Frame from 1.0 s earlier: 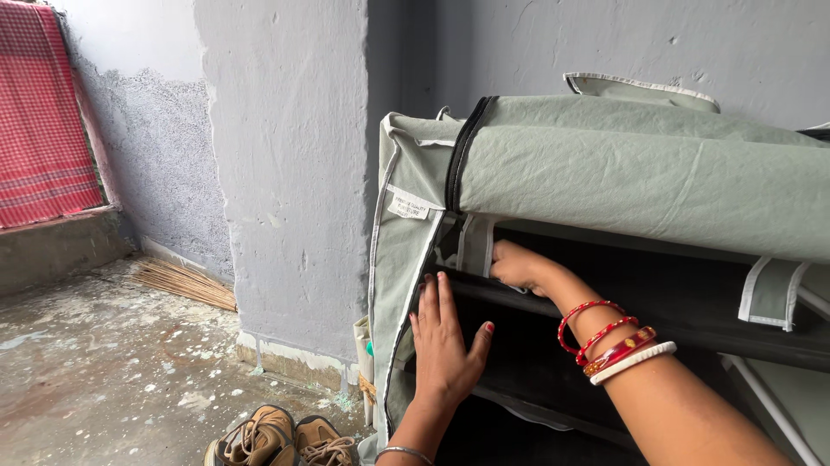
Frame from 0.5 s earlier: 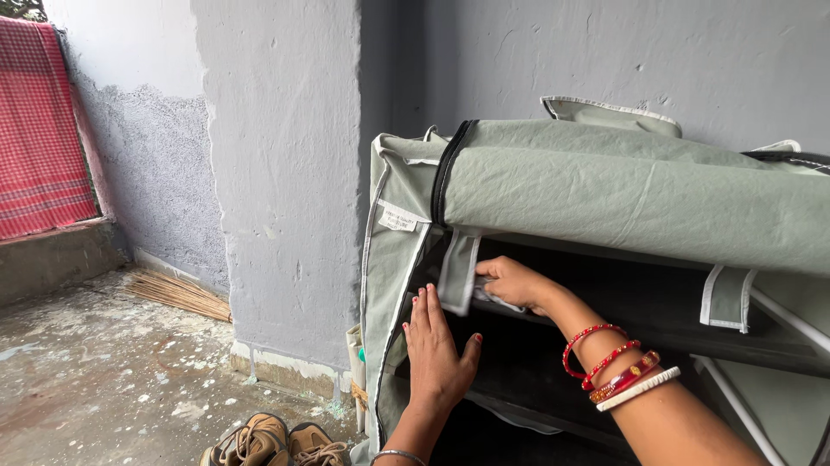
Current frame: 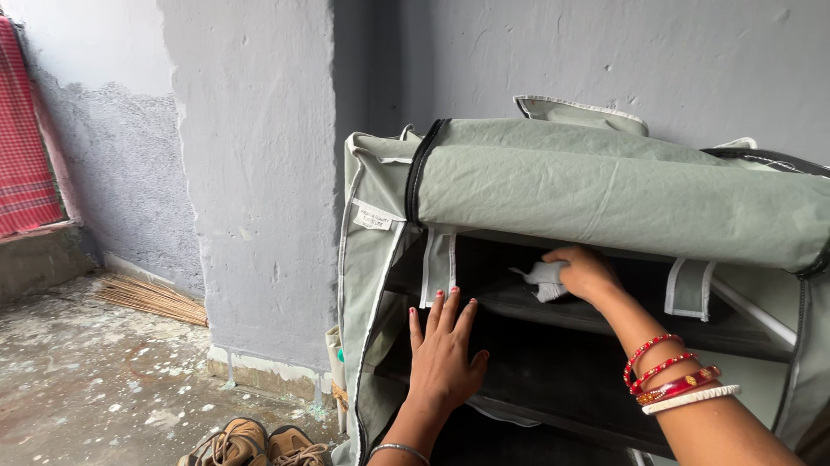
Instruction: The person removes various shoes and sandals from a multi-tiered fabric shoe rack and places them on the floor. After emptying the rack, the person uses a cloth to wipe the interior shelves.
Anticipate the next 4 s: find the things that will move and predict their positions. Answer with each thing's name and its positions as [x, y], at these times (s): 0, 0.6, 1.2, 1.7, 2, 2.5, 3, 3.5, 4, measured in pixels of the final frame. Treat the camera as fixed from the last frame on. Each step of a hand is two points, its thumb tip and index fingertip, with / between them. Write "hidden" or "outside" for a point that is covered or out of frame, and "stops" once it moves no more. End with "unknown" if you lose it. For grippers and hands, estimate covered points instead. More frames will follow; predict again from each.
gray wiping cloth: [545, 278] [524, 304] [542, 313] [558, 295] [534, 305] [550, 301] [610, 290] [538, 307] [594, 312]
left hand: [484, 356]/[469, 298] [490, 361]/[479, 298] [510, 370]/[493, 303] [508, 365]/[495, 303] [511, 368]/[494, 303] [512, 370]/[493, 303] [512, 370]/[493, 302] [512, 373]/[492, 307] [569, 374]/[547, 303]
right hand: [563, 273]/[548, 259] [543, 297]/[513, 283] [561, 316]/[535, 305] [563, 305]/[563, 301] [554, 311]/[537, 301] [569, 313]/[564, 306] [618, 282]/[610, 272] [562, 290]/[543, 280] [606, 329]/[603, 309]

